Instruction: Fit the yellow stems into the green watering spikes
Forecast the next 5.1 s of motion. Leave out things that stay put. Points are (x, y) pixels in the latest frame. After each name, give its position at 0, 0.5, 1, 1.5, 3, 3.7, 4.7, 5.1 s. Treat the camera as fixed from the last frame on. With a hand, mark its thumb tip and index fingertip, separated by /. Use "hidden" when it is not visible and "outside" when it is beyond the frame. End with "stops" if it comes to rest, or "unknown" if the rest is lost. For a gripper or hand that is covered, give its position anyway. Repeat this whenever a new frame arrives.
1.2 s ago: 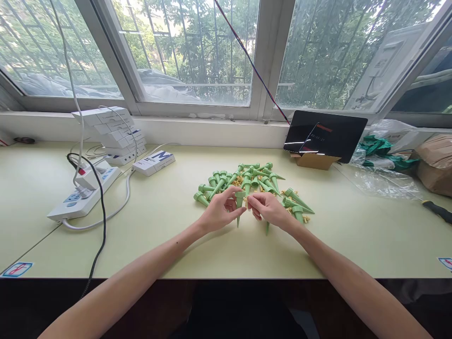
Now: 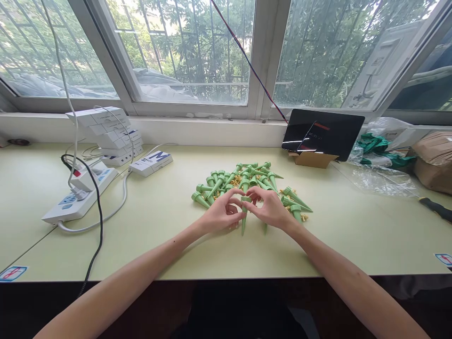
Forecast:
green watering spike: (244, 214) (254, 211) (261, 217) (262, 218) (256, 213) (254, 213) (258, 218) (260, 225)
left hand: (248, 214)/(246, 197) (235, 202)/(238, 196) (233, 203)/(239, 202) (232, 205)/(238, 206) stops
right hand: (243, 203)/(245, 199) (249, 199)/(249, 195) (250, 199)/(251, 196) (251, 201)/(252, 199) (254, 198)/(249, 198) (253, 199)/(246, 201) (254, 205)/(253, 204) (249, 202)/(252, 202)

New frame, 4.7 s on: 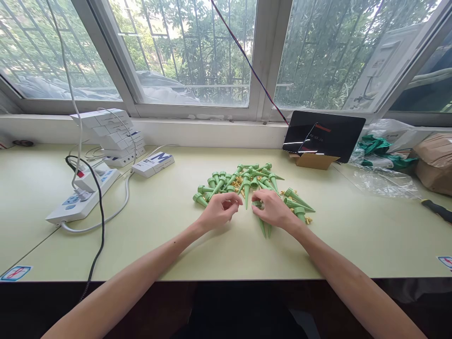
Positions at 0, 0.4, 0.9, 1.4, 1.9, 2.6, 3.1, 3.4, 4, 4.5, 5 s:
green watering spike: hidden hidden hidden hidden hidden hidden (238, 192) (238, 196) (238, 199) (233, 203) (232, 203)
left hand: (237, 205)/(242, 208) (237, 206)/(242, 208) (238, 206)/(242, 209) (237, 206)/(241, 209) (236, 206)/(241, 209) (238, 201)/(241, 200) (236, 190)/(234, 185) (235, 189)/(234, 189) (236, 190)/(237, 189) (236, 190)/(235, 191) (234, 189)/(235, 192)
right hand: (255, 206)/(254, 205) (251, 203)/(253, 203) (244, 199)/(243, 197) (244, 197)/(246, 203) (248, 200)/(246, 200) (250, 199)/(245, 199) (244, 204)/(240, 204) (244, 208)/(241, 209) (243, 210)/(241, 212) (249, 200)/(247, 203) (242, 188)/(244, 195)

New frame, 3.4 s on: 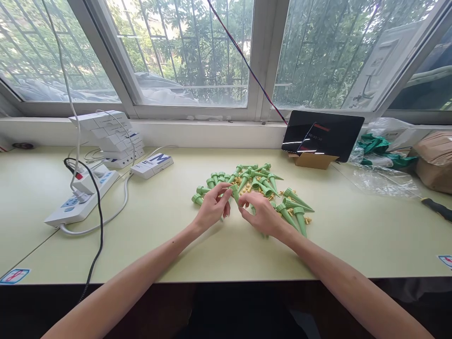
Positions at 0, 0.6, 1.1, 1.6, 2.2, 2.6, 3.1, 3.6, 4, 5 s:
green watering spike: (237, 197) (237, 200) (232, 204) (231, 204) (231, 206) (231, 207) (231, 207) (232, 206) (232, 205) (231, 201)
right hand: (243, 208)/(240, 209) (242, 211)/(240, 212) (248, 201)/(246, 204) (241, 188)/(243, 195) (243, 195)/(243, 198) (244, 196)/(244, 199) (250, 197)/(243, 200) (249, 199)/(242, 203) (244, 197)/(239, 197) (239, 195)/(238, 196)

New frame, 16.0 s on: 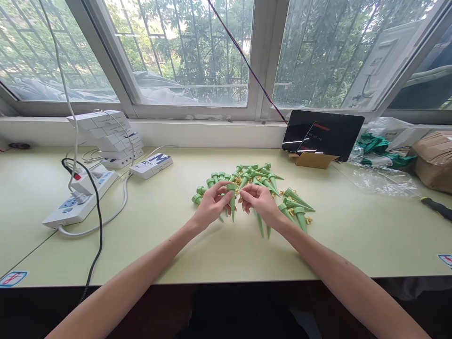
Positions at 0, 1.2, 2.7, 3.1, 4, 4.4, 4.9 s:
right hand: (239, 190)/(241, 195) (238, 193)/(241, 198) (239, 191)/(242, 198) (240, 191)/(241, 197) (239, 192)/(241, 197) (240, 192)/(242, 201) (240, 190)/(246, 204)

